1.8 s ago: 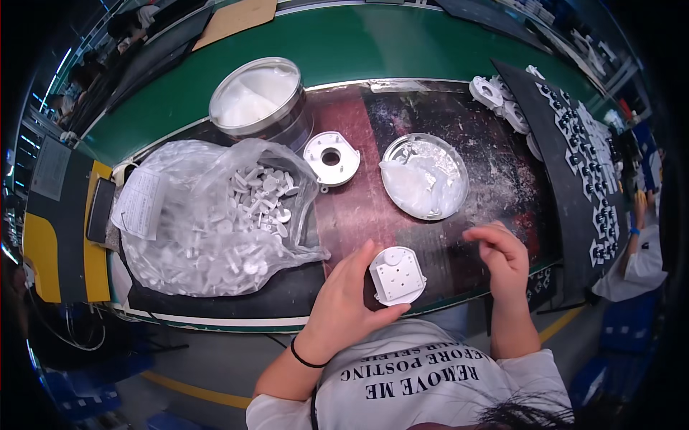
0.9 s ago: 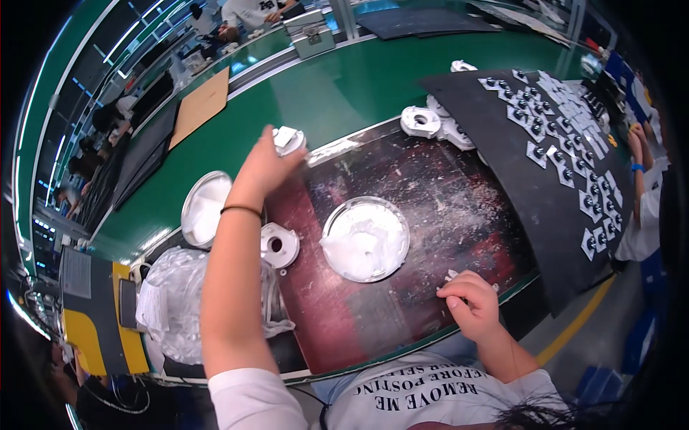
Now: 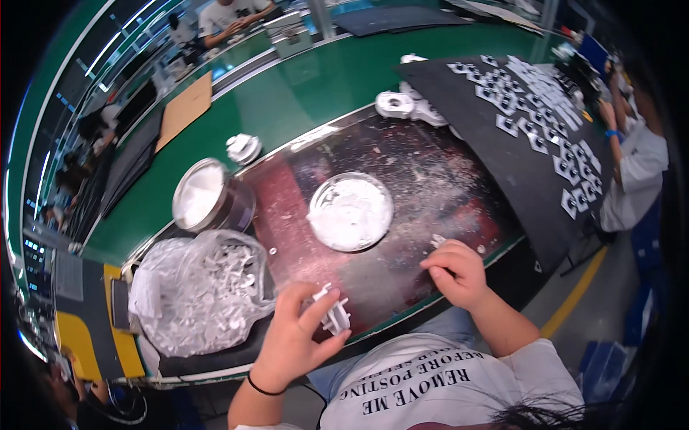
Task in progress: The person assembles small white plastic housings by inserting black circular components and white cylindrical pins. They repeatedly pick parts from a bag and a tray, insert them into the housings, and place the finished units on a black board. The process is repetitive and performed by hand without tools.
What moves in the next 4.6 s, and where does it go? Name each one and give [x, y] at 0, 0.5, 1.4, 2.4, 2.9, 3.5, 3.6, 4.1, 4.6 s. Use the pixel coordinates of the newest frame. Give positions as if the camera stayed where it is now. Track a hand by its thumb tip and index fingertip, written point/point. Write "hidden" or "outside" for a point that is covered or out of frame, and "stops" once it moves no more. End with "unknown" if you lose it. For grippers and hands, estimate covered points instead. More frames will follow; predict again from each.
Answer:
white plastic housing: [412, 60] [412, 60] [412, 60] [412, 60] [412, 60] [412, 60] [412, 60] [412, 60] [274, 118]
square board with black knob: hidden hidden [502, 250] [314, 314] [319, 313] [322, 314] [324, 313] [321, 316] [319, 310]
left hand: [341, 333]/[332, 293] [345, 329]/[321, 323] [363, 342]/[343, 318] [361, 317]/[303, 286] [359, 324]/[310, 278] [356, 324]/[305, 277] [355, 324]/[305, 277] [350, 329]/[306, 274] [356, 330]/[304, 283]
right hand: [431, 270]/[426, 265] [533, 263]/[536, 250] [502, 268]/[500, 229] [351, 312]/[318, 306] [357, 316]/[332, 308] [360, 316]/[331, 309] [359, 315]/[331, 307] [354, 330]/[326, 315] [283, 127]/[284, 105]

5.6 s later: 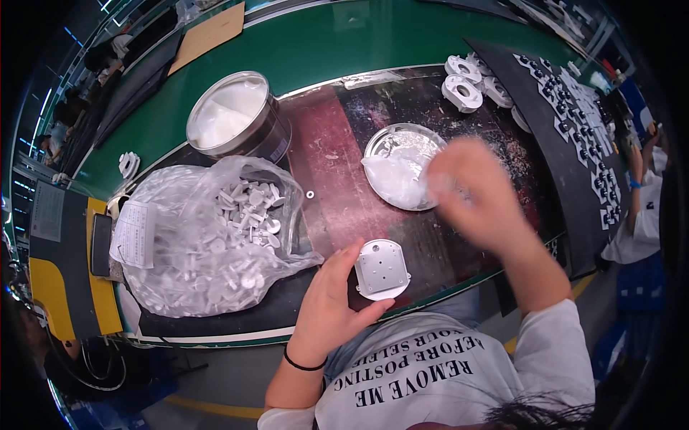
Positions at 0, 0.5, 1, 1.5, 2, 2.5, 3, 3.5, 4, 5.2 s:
white flat-headed pin: hidden hidden hidden hidden [265, 195] [435, 287] [471, 176] [462, 170] [461, 172] [386, 242]
left hand: [389, 303]/[357, 244] [389, 302]/[358, 242] [387, 302]/[357, 241] [280, 225]/[274, 199] [262, 206]/[260, 193] [420, 296]/[423, 285] [357, 295]/[353, 264] [342, 292]/[342, 273] [340, 293]/[340, 275] unknown
right hand: [432, 198]/[430, 173] [404, 297]/[388, 286] [419, 294]/[402, 280] [461, 268]/[456, 262] [468, 267]/[464, 262] [431, 272]/[427, 260] [466, 191]/[467, 181] [465, 180]/[463, 171] [465, 181]/[462, 173] [392, 251]/[384, 235]

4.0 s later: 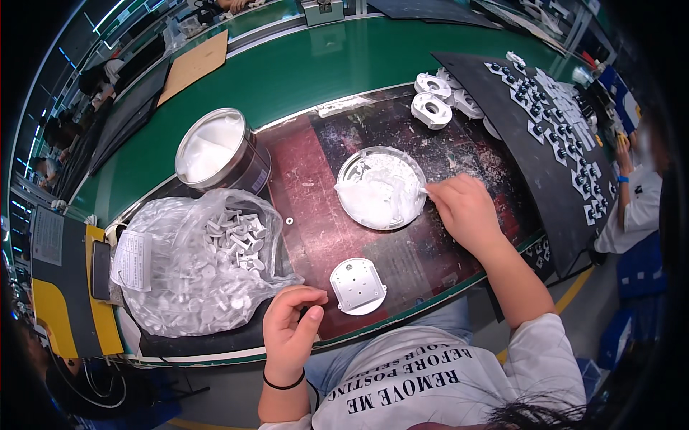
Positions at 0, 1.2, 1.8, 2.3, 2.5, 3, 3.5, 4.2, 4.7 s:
white plastic housing: [357, 286] hidden [335, 255] [297, 87] [289, 87] [267, 99] stops
white plastic housing: [432, 111] [432, 111] [432, 111] [432, 111] [432, 111] [432, 114] [350, 274] [350, 280] [355, 279]
square board with black knob: [357, 286] hidden [335, 256] [298, 83] [290, 83] [267, 94] stops
square board with black knob: hidden hidden hidden hidden hidden hidden hidden [586, 182] [572, 181]
white flat-headed pin: [423, 190] [354, 261] [330, 227] [285, 79] [279, 79] [256, 87] [256, 87] hidden hidden
right hand: [435, 196]/[432, 189] [366, 269]/[358, 255] [454, 264]/[448, 251] [441, 270]/[435, 261] [442, 272]/[437, 263] [450, 260]/[446, 253] [448, 265]/[444, 260] [589, 210]/[593, 193] [573, 198]/[571, 157]

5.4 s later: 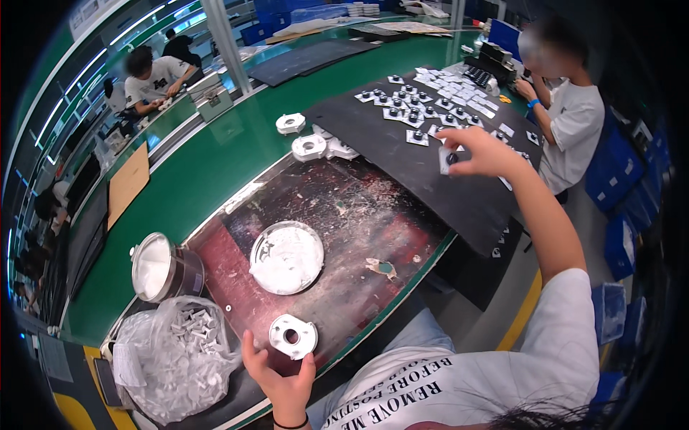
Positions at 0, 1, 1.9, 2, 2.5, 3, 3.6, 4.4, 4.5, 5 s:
white plastic housing: [291, 124] [291, 124] [291, 124] [291, 124] [291, 124] [291, 124] [291, 124] [228, 196] [277, 187] [309, 187]
square board with black knob: [450, 159] [318, 350] [290, 344] [290, 343] [290, 342] [291, 343] [292, 342] [302, 337] stops
left hand: [310, 357]/[265, 350] [314, 363]/[313, 354] [321, 352]/[254, 333] [321, 353]/[251, 333] [321, 352]/[252, 332] [324, 353]/[256, 333] [323, 354]/[264, 332] [332, 355]/[280, 325] [330, 355]/[280, 326] [326, 358]/[271, 328]
right hand: [454, 176]/[435, 142] [333, 363]/[291, 331] [316, 354]/[285, 346] [316, 351]/[283, 341] [313, 354]/[263, 332] [312, 351]/[267, 336] [313, 354]/[263, 331] [243, 205]/[240, 188] [287, 200]/[285, 182] [325, 325]/[306, 316]

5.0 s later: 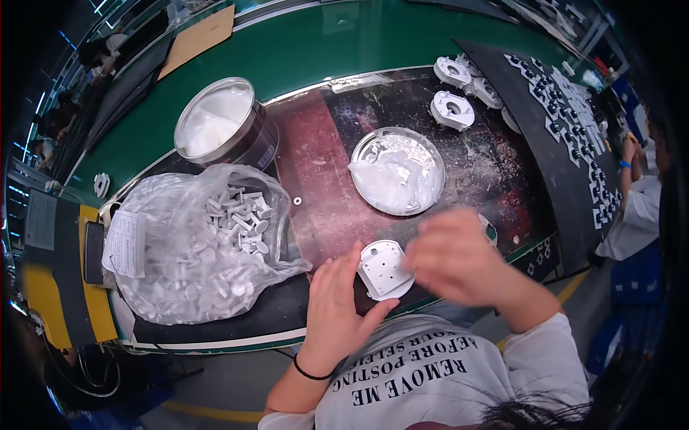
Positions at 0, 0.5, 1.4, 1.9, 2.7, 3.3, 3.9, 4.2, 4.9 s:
white flat-headed pin: hidden hidden hidden [428, 318] [468, 165] [459, 170] [467, 170] [468, 171] [390, 240]
left hand: [392, 303]/[355, 247] [386, 302]/[358, 249] [262, 225]/[260, 215] [414, 324]/[413, 312] [341, 294]/[326, 267] [342, 294]/[329, 268] [342, 294]/[330, 269] [342, 294]/[330, 269] [403, 301]/[346, 236]
right hand: [423, 267]/[413, 249] [401, 302]/[383, 290] [458, 267]/[452, 261] [419, 300]/[412, 291] [453, 179]/[454, 172] [451, 184]/[450, 177] [457, 181]/[457, 174] [459, 182]/[457, 174] [393, 247]/[385, 232]

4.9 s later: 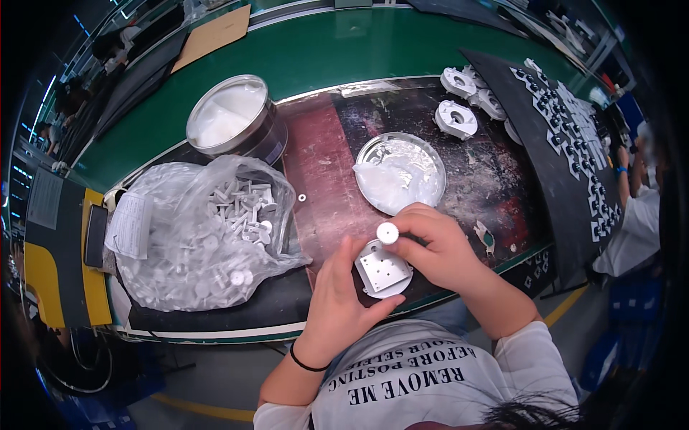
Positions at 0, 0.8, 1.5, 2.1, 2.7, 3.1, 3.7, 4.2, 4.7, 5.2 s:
white plastic housing: [383, 270] [376, 270] [328, 58] [413, 41] stops
white plastic housing: [455, 119] [455, 119] [455, 119] [457, 124] [339, 253] [323, 262] [328, 278] [340, 276] [352, 271] [352, 271]
square board with black knob: [383, 270] [376, 271] [331, 54] [427, 35] stops
square board with black knob: hidden hidden [596, 230] [596, 230] [596, 230] [596, 230] [594, 229] [590, 236] [387, 309] [375, 324]
white flat-headed pin: [388, 233] [371, 249] [321, 47] [413, 27] [413, 27] [413, 27] hidden hidden hidden hidden
left hand: [398, 302]/[346, 233] [392, 300]/[343, 231] [330, 73]/[286, 47] [456, 144]/[464, 108] [357, 288]/[310, 231] [344, 282]/[312, 271] [351, 303]/[320, 258] [361, 299]/[339, 284] [351, 316]/[363, 311] [356, 316]/[364, 313]
right hand: [391, 247]/[384, 232] [451, 252]/[437, 222] [468, 260]/[466, 248] [467, 260]/[467, 250] [591, 270]/[588, 269] [583, 243]/[592, 243] [581, 233]/[592, 241] [574, 257]/[587, 236] [395, 328]/[390, 281] [402, 341]/[358, 283]

